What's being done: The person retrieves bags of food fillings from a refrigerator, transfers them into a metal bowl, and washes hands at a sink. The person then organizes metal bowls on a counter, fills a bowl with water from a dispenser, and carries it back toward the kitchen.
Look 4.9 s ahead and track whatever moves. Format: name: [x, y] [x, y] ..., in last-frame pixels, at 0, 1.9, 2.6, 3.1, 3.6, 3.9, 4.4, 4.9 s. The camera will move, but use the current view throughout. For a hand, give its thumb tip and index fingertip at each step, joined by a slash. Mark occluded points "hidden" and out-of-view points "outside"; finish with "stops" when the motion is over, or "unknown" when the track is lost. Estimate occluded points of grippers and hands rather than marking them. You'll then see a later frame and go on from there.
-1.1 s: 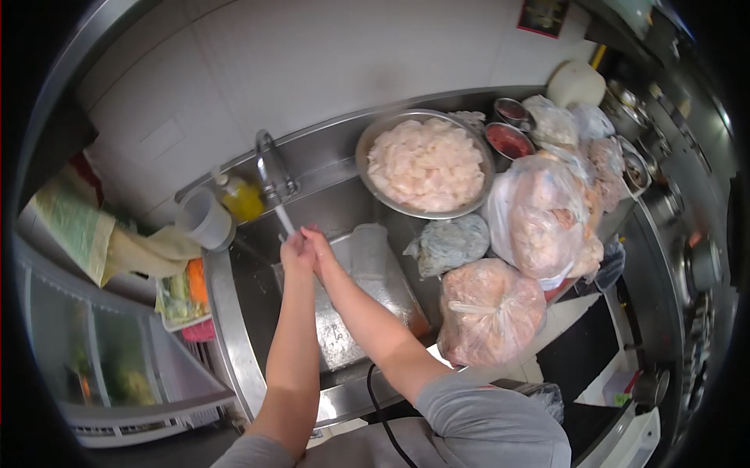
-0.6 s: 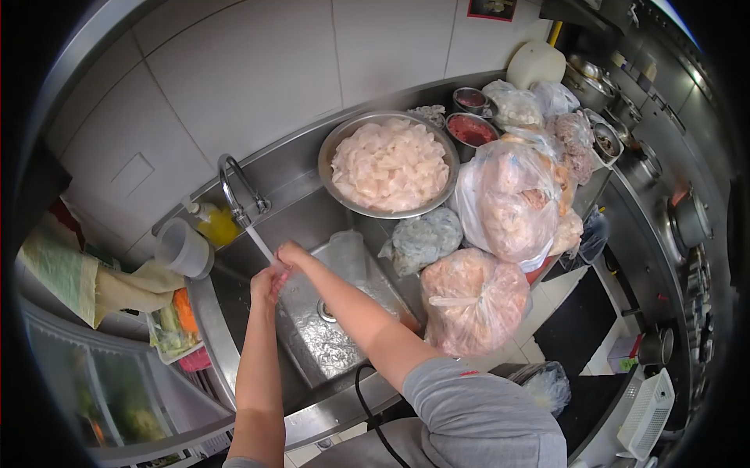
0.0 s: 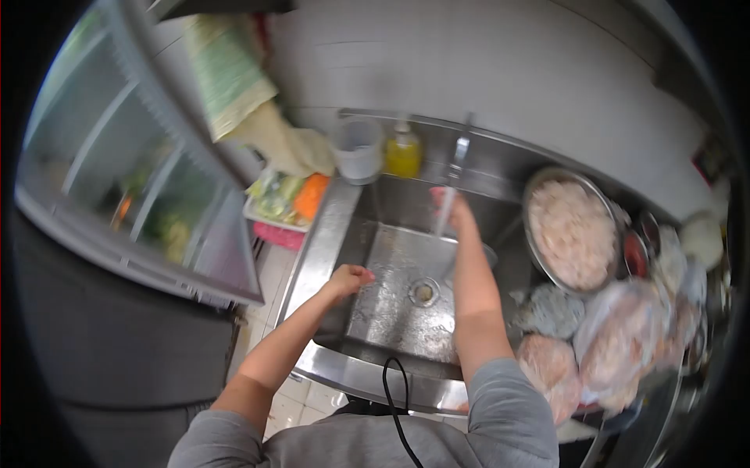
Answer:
left hand: [373, 278]/[373, 277] [177, 460]/[181, 459] outside unknown
right hand: [439, 193]/[433, 192] [147, 394]/[150, 389] unknown

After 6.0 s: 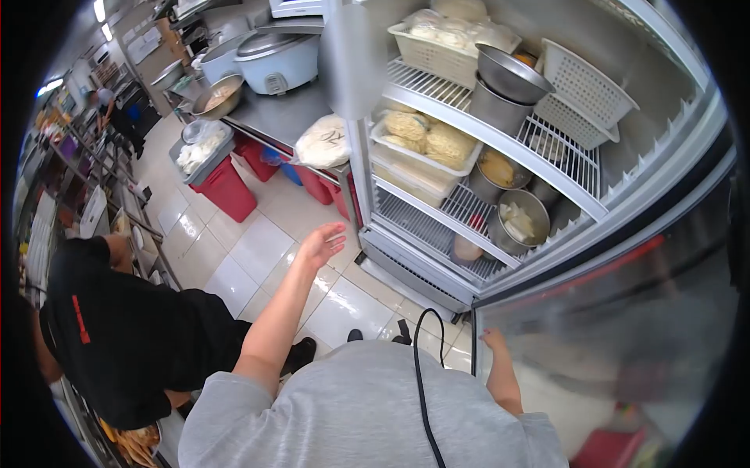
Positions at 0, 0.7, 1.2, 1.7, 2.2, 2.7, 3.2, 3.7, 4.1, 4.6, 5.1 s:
glass refrigerator door: [615, 345] [614, 360] [606, 365] [610, 371] [622, 380] [622, 380] [645, 363] [544, 368] stops
left hand: [335, 225]/[341, 224] [324, 227]/[328, 229] [299, 272]/[297, 274] [304, 271]/[301, 271] [303, 276]/[300, 274] [304, 281]/[299, 280] [308, 278]/[303, 276] [307, 287]/[300, 286] [304, 291]/[300, 291] [286, 300]/[283, 300] [295, 300]/[289, 300]
right hand: [478, 339]/[484, 330] [469, 406]/[475, 402] [487, 409]/[490, 408] [470, 403]/[483, 403] [498, 363]/[516, 353] [503, 339]/[502, 339] [474, 384]/[483, 380] [490, 298]/[511, 276] [514, 120]/[563, 101] [520, 96]/[542, 89] [469, 305]/[473, 290]

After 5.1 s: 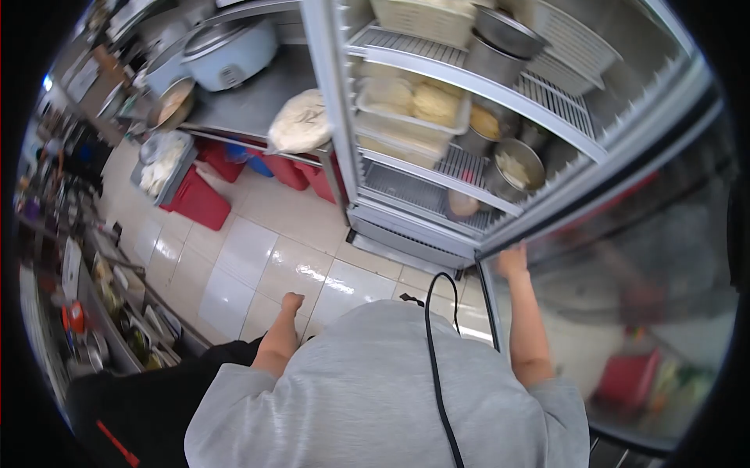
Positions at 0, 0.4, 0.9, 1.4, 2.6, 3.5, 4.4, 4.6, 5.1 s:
glass refrigerator door: [627, 304] [627, 304] [650, 298] [98, 356] stops
left hand: [304, 296]/[298, 298] [314, 275]/[309, 275] [308, 280]/[302, 278] [303, 276]/[299, 276] [255, 294]/[254, 301] [214, 267]/[216, 275] [181, 188]/[181, 192] [176, 193]/[177, 198] [159, 268]/[161, 274]
right hand: [491, 258]/[489, 244] [476, 351]/[480, 350] [484, 324]/[493, 318] [469, 308]/[476, 298] [282, 148]/[281, 138] [240, 141]/[242, 141] [219, 109]/[218, 104] [200, 118]/[200, 115] [149, 159]/[144, 158]

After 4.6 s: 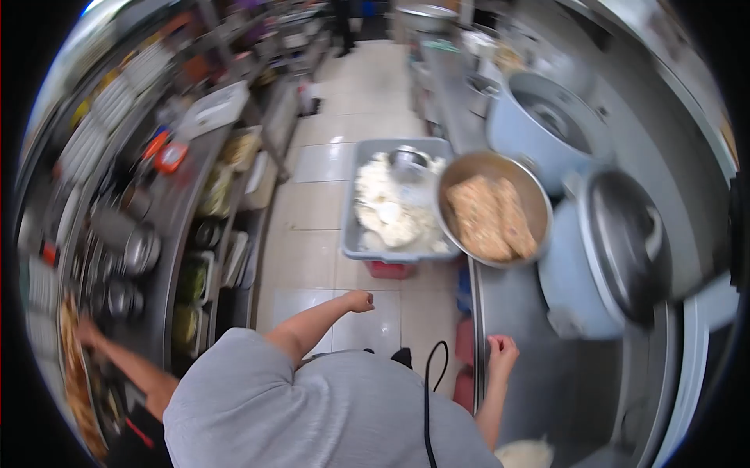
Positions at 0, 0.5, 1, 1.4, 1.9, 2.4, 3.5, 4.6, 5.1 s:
small steel bowl: hidden [102, 252] [102, 252] [102, 252] [102, 252] [96, 254] [115, 203] [156, 162] [123, 206]
small steel bowl: hidden hidden hidden hidden hidden hidden [96, 210] [105, 252] [91, 233]
left hand: [372, 308]/[368, 304] [274, 319]/[271, 320] [190, 239]/[191, 243] [173, 196]/[172, 197] [118, 240]/[112, 243] [93, 258]/[92, 261] [123, 213]/[121, 210] [111, 255]/[109, 257] [92, 238]/[91, 240]
right hand: [492, 341]/[497, 339] [390, 271]/[385, 254] [325, 213]/[322, 202] [345, 156]/[347, 155] [228, 145]/[223, 137] [240, 147]/[238, 143] [215, 143]/[213, 143] [171, 158]/[172, 161] [130, 197]/[137, 206]

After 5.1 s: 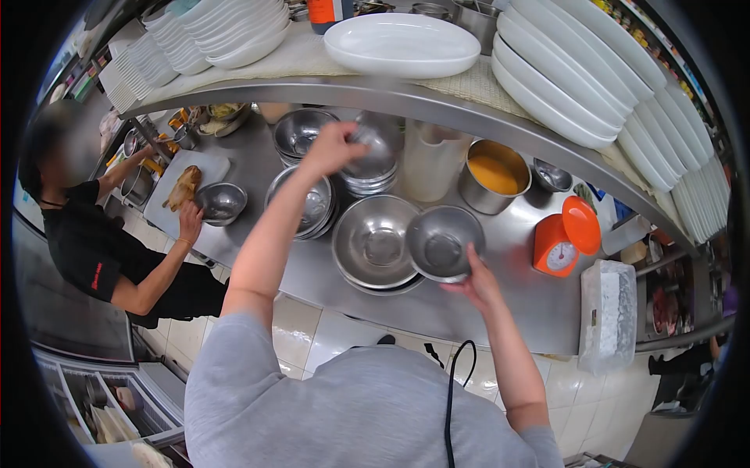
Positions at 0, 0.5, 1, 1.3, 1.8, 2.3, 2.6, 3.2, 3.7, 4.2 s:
small steel bowl: [445, 243] [429, 240] [437, 241] [390, 211] [363, 159] hidden hidden hidden hidden hidden
small steel bowl: [370, 150] [423, 212] [428, 215] [383, 184] [356, 138] [373, 154] [373, 154] hidden hidden hidden
small steel bowl: hidden [358, 158] [363, 159] [334, 124] [271, 146] [311, 163] [414, 205] [592, 459] outside outside
left hand: [367, 150]/[366, 145] [386, 198]/[384, 184] [363, 155]/[364, 150] [320, 134]/[317, 125] [259, 187]/[256, 180] [292, 203]/[293, 196] [371, 238]/[378, 235] [598, 438]/[609, 438] [624, 435]/[621, 434] [647, 431]/[647, 433]
right hand: [471, 247]/[458, 250] [450, 233]/[434, 230] [456, 237]/[438, 236] [411, 206]/[400, 204] [384, 160]/[391, 164] [395, 184]/[404, 174] [448, 238]/[464, 207] [574, 463]/[572, 464] outside outside

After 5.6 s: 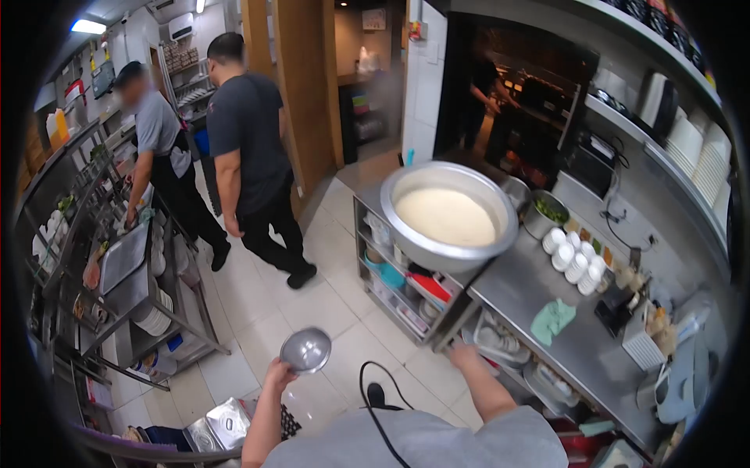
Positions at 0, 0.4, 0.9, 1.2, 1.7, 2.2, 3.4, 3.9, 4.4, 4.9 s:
small steel bowl: [306, 350] [256, 393] [236, 302] [261, 235] [304, 181] [358, 136] [372, 120] [385, 106] [395, 96] [402, 93]
left hand: [290, 370]/[288, 361] [246, 389]/[240, 389] [231, 302]/[227, 304] [251, 239]/[247, 238] [293, 182]/[295, 184] [350, 136]/[352, 137] [364, 119]/[365, 120] [352, 124]/[351, 127] [390, 96]/[390, 97] [399, 91]/[399, 93]
right hand: [436, 356]/[436, 347] [370, 284]/[370, 283] [303, 203]/[302, 201] [328, 180]/[331, 177] [337, 164]/[340, 162] [372, 162]/[375, 162] [401, 120]/[401, 121] [421, 119]/[422, 121] [435, 142]/[434, 143] [438, 97]/[440, 98]

